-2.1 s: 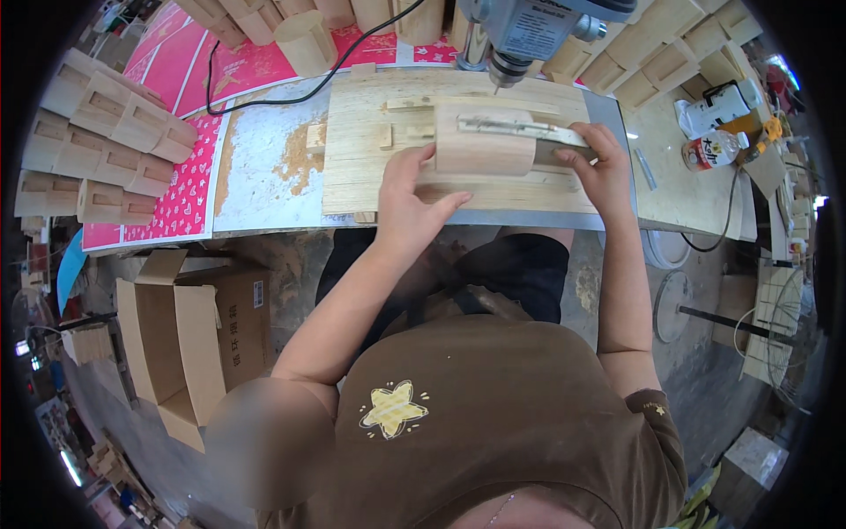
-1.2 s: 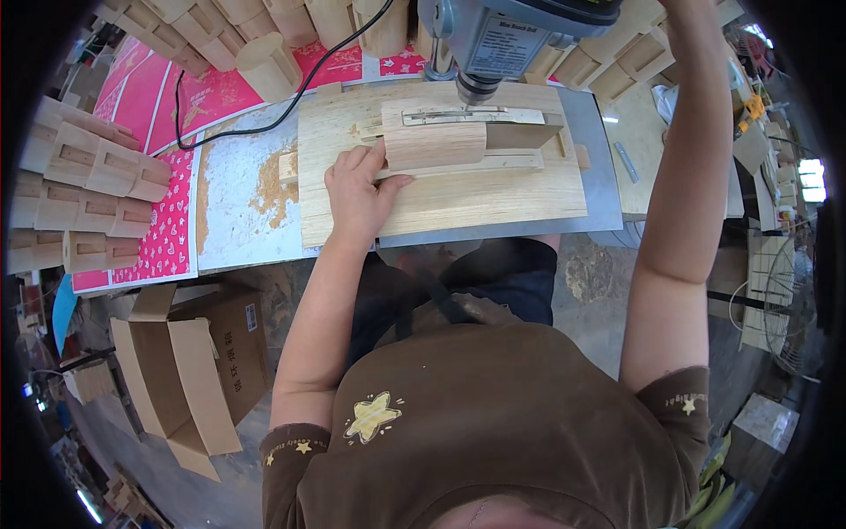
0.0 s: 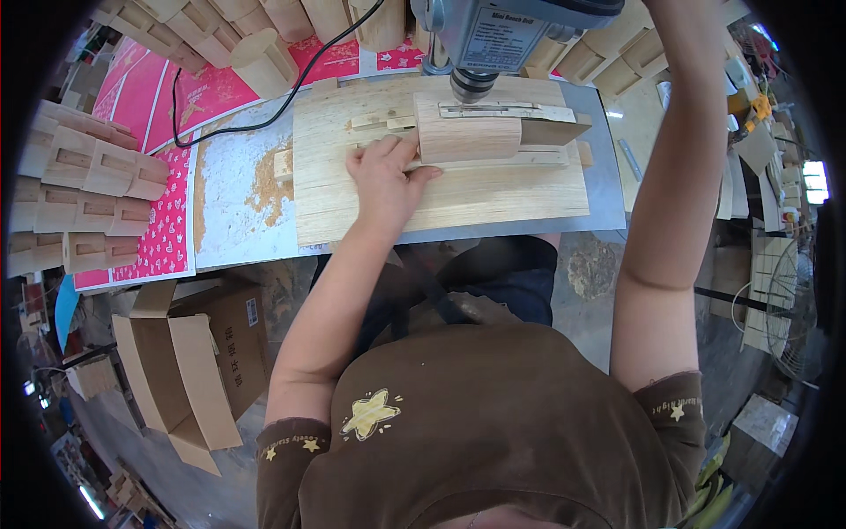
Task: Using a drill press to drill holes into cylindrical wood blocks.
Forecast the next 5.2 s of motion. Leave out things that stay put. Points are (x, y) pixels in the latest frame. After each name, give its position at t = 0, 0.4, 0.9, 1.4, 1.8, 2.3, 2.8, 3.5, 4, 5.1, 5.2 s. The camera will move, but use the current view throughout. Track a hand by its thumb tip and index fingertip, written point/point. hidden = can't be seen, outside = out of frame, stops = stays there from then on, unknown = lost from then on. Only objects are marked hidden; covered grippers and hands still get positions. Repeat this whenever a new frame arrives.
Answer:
slotted cylindrical wood block: (468, 131) (470, 132) (468, 132) (458, 129) (416, 152) (370, 187) (454, 147) (430, 130) (432, 130) (467, 129) (466, 129)
wooden jig with metal guide: (539, 132) (541, 134) (535, 133) (529, 129) (511, 144) (502, 163) (520, 150) (504, 131) (510, 132) (537, 131) (536, 130)
drill press metal feed lever: hidden (609, 46) (573, 75) hidden hidden hidden hidden hidden (631, 18) hidden hidden
left hand: (428, 173)/(418, 134) (435, 174)/(427, 135) (434, 171)/(420, 138) (438, 166)/(420, 137) (387, 189)/(376, 163) (335, 166)/(333, 190) (412, 155)/(401, 152) (407, 180)/(386, 139) (409, 178)/(389, 138) (439, 174)/(421, 133) (440, 173)/(422, 132)
right hand: outside (673, 48)/(639, 44) (560, 126)/(554, 121) outside (537, 141)/(542, 123) (529, 159)/(535, 138) (527, 154)/(533, 127) (553, 80)/(569, 56) outside outside outside

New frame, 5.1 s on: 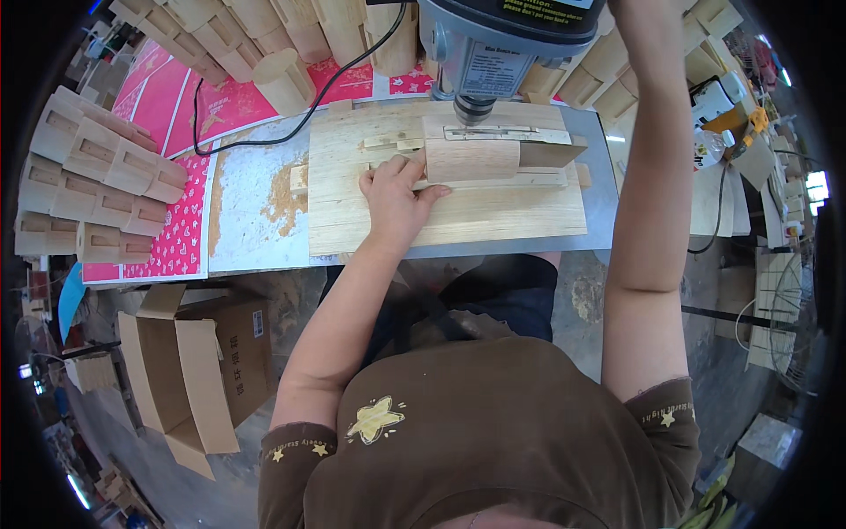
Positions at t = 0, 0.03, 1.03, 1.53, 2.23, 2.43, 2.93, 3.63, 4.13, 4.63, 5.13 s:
slotted cylindrical wood block: (472, 152) (471, 152) (472, 151) (454, 158) (385, 221) (436, 205) (459, 148) (438, 153) (437, 155) (430, 154) (471, 152)
wooden jig with metal guide: (538, 153) (537, 153) (539, 154) (519, 161) (502, 199) (505, 197) (518, 151) (510, 152) (510, 155) (504, 154) (538, 155)
drill press metal feed lever: hidden hidden hidden hidden hidden hidden hidden hidden (576, 87) (584, 71) (609, 38)
left hand: (446, 194)/(429, 155) (446, 194)/(430, 154) (447, 192)/(429, 156) (431, 195)/(418, 166) (349, 204)/(350, 226) (398, 187)/(396, 210) (436, 211)/(408, 154) (415, 197)/(397, 153) (414, 199)/(396, 155) (409, 200)/(392, 158) (445, 194)/(431, 150)
right hand: outside outside outside (535, 160)/(534, 134) (532, 196)/(534, 172) (525, 196)/(525, 171) (527, 153)/(530, 128) outside (579, 132)/(572, 129) (616, 68)/(601, 62) (640, 2)/(620, 10)

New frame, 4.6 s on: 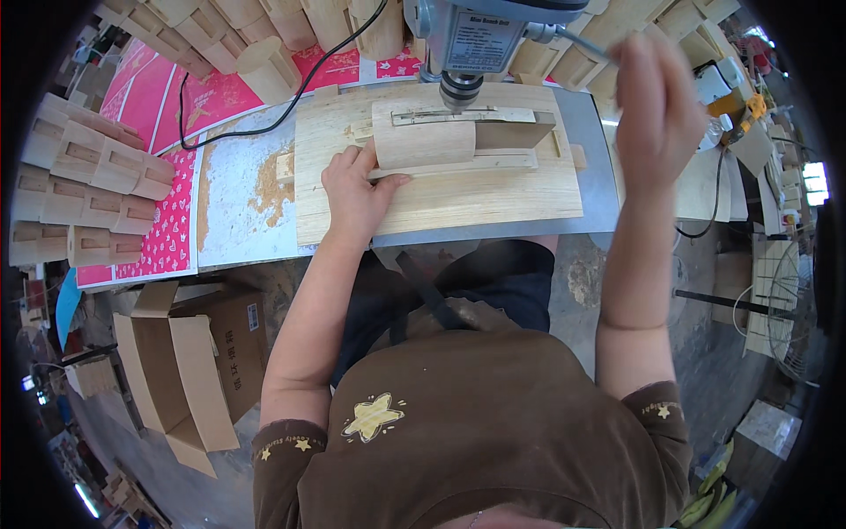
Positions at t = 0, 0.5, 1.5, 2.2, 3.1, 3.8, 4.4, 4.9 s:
slotted cylindrical wood block: (424, 136) (467, 133) (468, 132) (281, 176) (58, 237) stops
slotted cylindrical wood block: (270, 70) (270, 70) (270, 70) (270, 70) (270, 70) (270, 70) (273, 64) (277, 137)
wooden jig with metal guide: (501, 135) (536, 136) (536, 136) (507, 175) (494, 191) (497, 195) (488, 198) (494, 190)
drill press metal feed lever: (586, 45) (612, 13) hidden hidden hidden hidden hidden hidden
left hand: (403, 183)/(384, 141) (440, 176)/(425, 131) (446, 173)/(429, 133) (261, 199)/(241, 182) (53, 229)/(42, 242) (42, 235)/(32, 258) (303, 73)/(256, 71) (262, 121)/(251, 100)
right hand: (621, 43)/(603, 37) outside outside (549, 177)/(547, 155) (539, 200)/(541, 180) (543, 206)/(545, 187) (530, 207)/(531, 187) (539, 196)/(541, 173)

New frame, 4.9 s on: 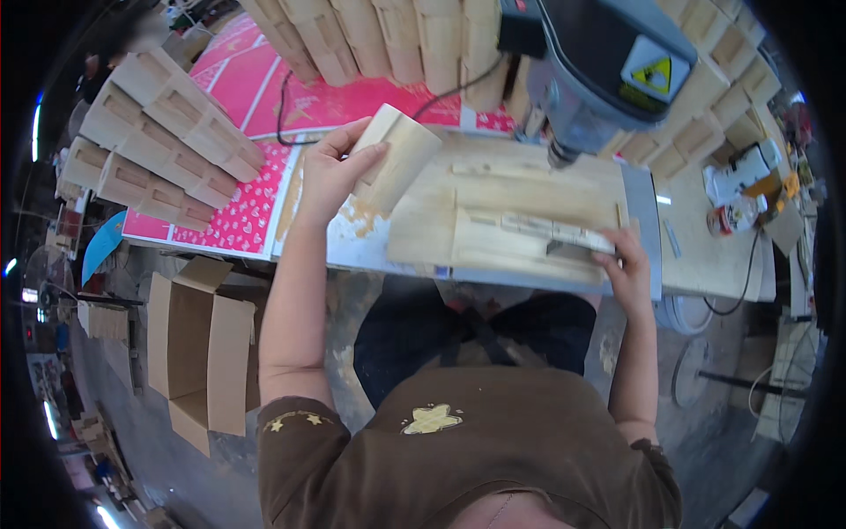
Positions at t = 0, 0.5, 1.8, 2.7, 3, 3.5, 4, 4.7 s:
slotted cylindrical wood block: (391, 159) (466, 231) (519, 187) (513, 187) (516, 188) (548, 192) stops
wooden jig with metal guide: (560, 246) (569, 241) (573, 196) (575, 198) (577, 200) (604, 205) (598, 196) (606, 204)
left hand: (381, 141)/(370, 119) (469, 223)/(472, 199) (497, 228)/(478, 178) (488, 223)/(476, 179) (491, 223)/(478, 179) (518, 225)/(510, 180) (517, 225)/(507, 186) (530, 223)/(518, 188)
right hand: (596, 256)/(601, 237) (600, 241)/(599, 223) (586, 200)/(591, 176) (655, 172)/(652, 169) (612, 192)/(612, 186) (678, 29)/(668, 34) (618, 194)/(613, 183) (672, 66)/(667, 55)

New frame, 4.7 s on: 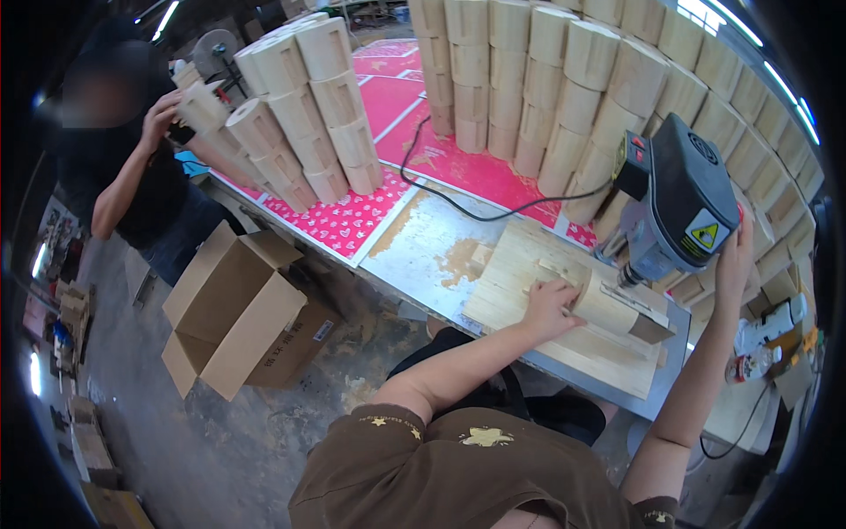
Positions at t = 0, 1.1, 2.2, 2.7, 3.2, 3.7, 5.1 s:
slotted cylindrical wood block: (605, 304) (536, 303) (578, 293) (576, 291) (578, 291) (601, 303) (590, 303)
wooden jig with metal guide: (645, 327) (611, 340) (622, 316) (621, 315) (623, 316) (642, 325) (630, 325)
drill press metal feed lever: hidden hidden hidden (697, 275) (677, 287) hidden hidden
left hand: (579, 326)/(580, 294) (530, 278)/(515, 291) (547, 316)/(552, 279) (544, 316)/(550, 278) (546, 316)/(553, 279) (568, 324)/(576, 287) (566, 319)/(569, 296)
right hand: (730, 219)/(729, 209) (630, 348)/(640, 333) (691, 289)/(710, 276) (716, 280)/(713, 274) (654, 316)/(655, 310) (740, 191)/(728, 193) (637, 326)/(648, 312)

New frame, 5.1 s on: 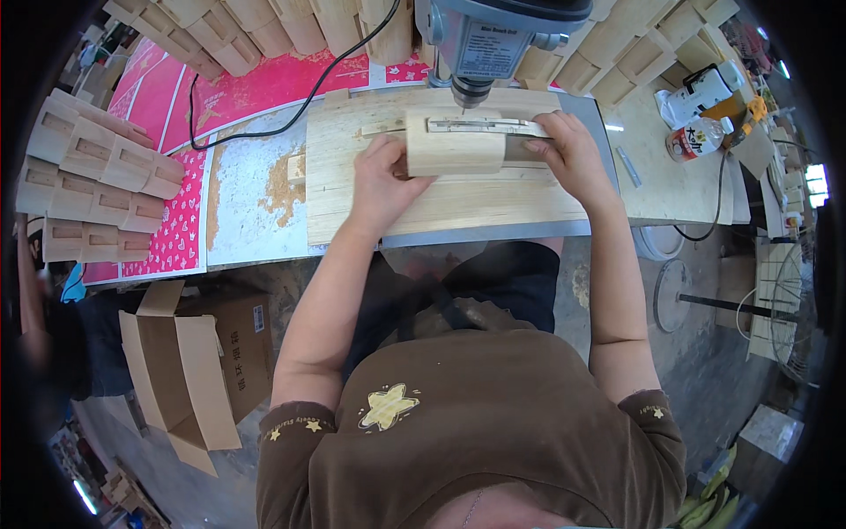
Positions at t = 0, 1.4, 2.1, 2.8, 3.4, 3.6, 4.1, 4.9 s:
slotted cylindrical wood block: (455, 144) (448, 137) (438, 137) (434, 139) (464, 137) (472, 136) (471, 137) (333, 191)
wooden jig with metal guide: (521, 145) (510, 136) (510, 137) (506, 139) (532, 138) (533, 138) (538, 139) (516, 182)
drill press metal feed lever: hidden hidden hidden (574, 71) (572, 53) (564, 79) hidden hidden
left hand: (435, 177)/(423, 150) (431, 185)/(405, 140) (414, 183)/(393, 143) (411, 184)/(393, 145) (439, 179)/(423, 137) (443, 178)/(428, 136) (448, 179)/(429, 141) (307, 211)/(298, 193)
right hand: (531, 143)/(536, 121) (523, 137)/(524, 107) outside (581, 101)/(575, 95) (617, 63)/(596, 62) (551, 123)/(547, 115) outside (553, 183)/(552, 161)

